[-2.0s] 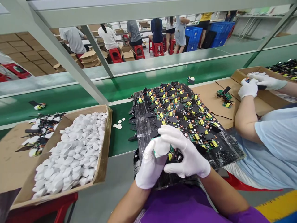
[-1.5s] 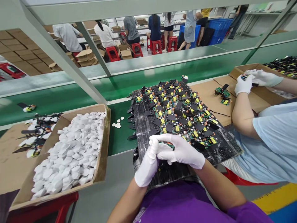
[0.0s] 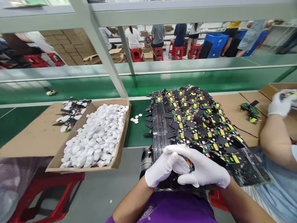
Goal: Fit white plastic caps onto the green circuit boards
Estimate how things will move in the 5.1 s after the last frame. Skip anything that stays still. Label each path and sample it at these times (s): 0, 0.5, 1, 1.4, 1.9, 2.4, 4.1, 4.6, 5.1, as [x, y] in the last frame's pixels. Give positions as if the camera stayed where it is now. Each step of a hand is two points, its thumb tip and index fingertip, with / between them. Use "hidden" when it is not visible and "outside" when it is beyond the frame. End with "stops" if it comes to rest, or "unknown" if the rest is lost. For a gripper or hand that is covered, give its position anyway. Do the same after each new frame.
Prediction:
green circuit board with black flap: [188, 165] [164, 147] [136, 135] [139, 133] [137, 132] [137, 131] [178, 130] [182, 136] [186, 144]
white plastic cap: [181, 165] [156, 145] hidden hidden hidden hidden hidden hidden hidden
left hand: [180, 153]/[190, 158] [147, 147]/[156, 132] [127, 134]/[138, 130] [133, 132]/[139, 130] [129, 129]/[138, 129] [130, 128]/[138, 128] unknown
right hand: [178, 185]/[165, 151] [155, 155]/[141, 129] [114, 122]/[107, 117] [111, 117]/[107, 119] [110, 110]/[110, 107] [117, 117]/[109, 116] [186, 140]/[178, 126] unknown

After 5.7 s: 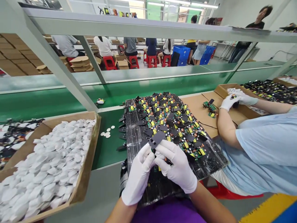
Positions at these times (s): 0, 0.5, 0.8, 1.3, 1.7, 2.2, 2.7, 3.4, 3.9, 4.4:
green circuit board with black flap: [157, 149] [159, 152] [156, 156] [158, 156] [158, 156] [158, 162] [159, 161] [171, 154] [190, 139] [193, 138]
white plastic cap: hidden hidden [156, 156] [157, 158] [159, 159] [154, 163] [154, 159] [167, 153] [187, 137] hidden
left hand: [155, 151]/[155, 138] [159, 159]/[151, 144] [151, 155]/[152, 141] [158, 160]/[151, 144] [154, 157]/[160, 155] [153, 154]/[153, 169] [150, 154]/[161, 167] [165, 147]/[169, 160] unknown
right hand: [157, 160]/[154, 146] [158, 154]/[158, 154] [162, 158]/[156, 149] [159, 160]/[160, 158] [153, 173]/[154, 145] [149, 172]/[147, 151] [151, 170]/[152, 147] [162, 163]/[163, 145] [183, 143]/[186, 128] [187, 140]/[189, 127]

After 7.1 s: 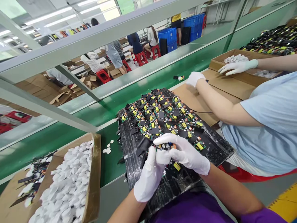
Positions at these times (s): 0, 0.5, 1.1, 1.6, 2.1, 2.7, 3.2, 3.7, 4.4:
green circuit board with black flap: [162, 149] [161, 150] [136, 148] [116, 106] [112, 113] [49, 150] stops
green circuit board with black flap: [123, 118] [123, 118] [123, 118] [123, 118] [123, 118] [127, 118] [234, 160] [179, 168] [137, 185]
white plastic cap: [163, 157] [160, 157] [138, 150] [120, 126] [111, 114] [48, 151] stops
left hand: [151, 139]/[160, 160] [158, 149]/[158, 164] [140, 151]/[146, 148] [113, 147]/[117, 142] [117, 147]/[119, 141] [114, 145]/[119, 139] [97, 156]/[101, 146] [152, 188]/[149, 166] [125, 182]/[140, 168]
right hand: [163, 160]/[154, 144] [155, 162]/[155, 143] [139, 154]/[130, 141] [119, 108]/[122, 105] [118, 114]/[120, 111] [127, 126]/[119, 114] [237, 158]/[226, 143] [179, 178]/[179, 154] [137, 192]/[130, 174]

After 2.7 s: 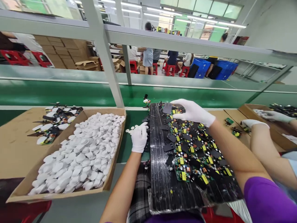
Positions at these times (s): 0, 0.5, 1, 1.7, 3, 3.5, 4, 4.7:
green circuit board with black flap: [175, 111] [267, 197] [214, 177] [178, 172] [132, 177] [141, 160] [187, 165] [202, 164]
white plastic cap: hidden hidden hidden hidden hidden [160, 159] [191, 169] hidden
left hand: [144, 127]/[147, 125] [142, 128]/[142, 122] [186, 182]/[186, 161] [166, 163]/[173, 159] [140, 179]/[133, 164] [138, 157]/[156, 150] [179, 158]/[188, 171] [192, 157]/[197, 182]
right hand: [174, 117]/[171, 104] [275, 196]/[259, 178] [211, 186]/[216, 165] [174, 178]/[176, 158] [117, 134]/[120, 132] [159, 162]/[157, 160] [188, 173]/[186, 150] [199, 165]/[198, 158]

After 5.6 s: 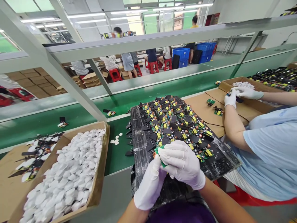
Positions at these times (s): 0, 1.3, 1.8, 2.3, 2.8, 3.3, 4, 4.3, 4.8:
green circuit board with black flap: [161, 156] [162, 168] [161, 171] [159, 170] [161, 161] [156, 168] [160, 174] [159, 176] [163, 164]
white plastic cap: hidden [162, 171] [162, 175] hidden hidden hidden hidden hidden [161, 163]
right hand: [163, 165]/[160, 157] [160, 170]/[160, 163] [161, 173]/[160, 169] [159, 172]/[157, 174] [160, 163]/[156, 158] [158, 173]/[150, 162] [161, 181]/[156, 175] [159, 181]/[158, 178] [160, 184]/[153, 146]

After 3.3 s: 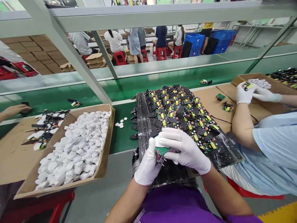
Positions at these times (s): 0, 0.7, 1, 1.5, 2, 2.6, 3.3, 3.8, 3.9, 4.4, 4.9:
green circuit board with black flap: [162, 151] [166, 157] [164, 158] [168, 149] [167, 149] [166, 146] [166, 149] stops
left hand: [166, 148]/[163, 138] [161, 141]/[173, 142] [159, 143]/[174, 143] [159, 142]/[171, 141] [157, 143]/[171, 156] [161, 146]/[173, 158] [158, 141]/[169, 149] [167, 145]/[168, 153] [169, 148]/[169, 154] [175, 151]/[163, 160] [164, 141]/[164, 155]
right hand: [163, 156]/[157, 145] [167, 163]/[163, 157] [165, 163]/[164, 160] [164, 166]/[159, 131] [162, 158]/[153, 143] [161, 149]/[154, 145] [163, 158]/[158, 139] [162, 156]/[157, 146] stops

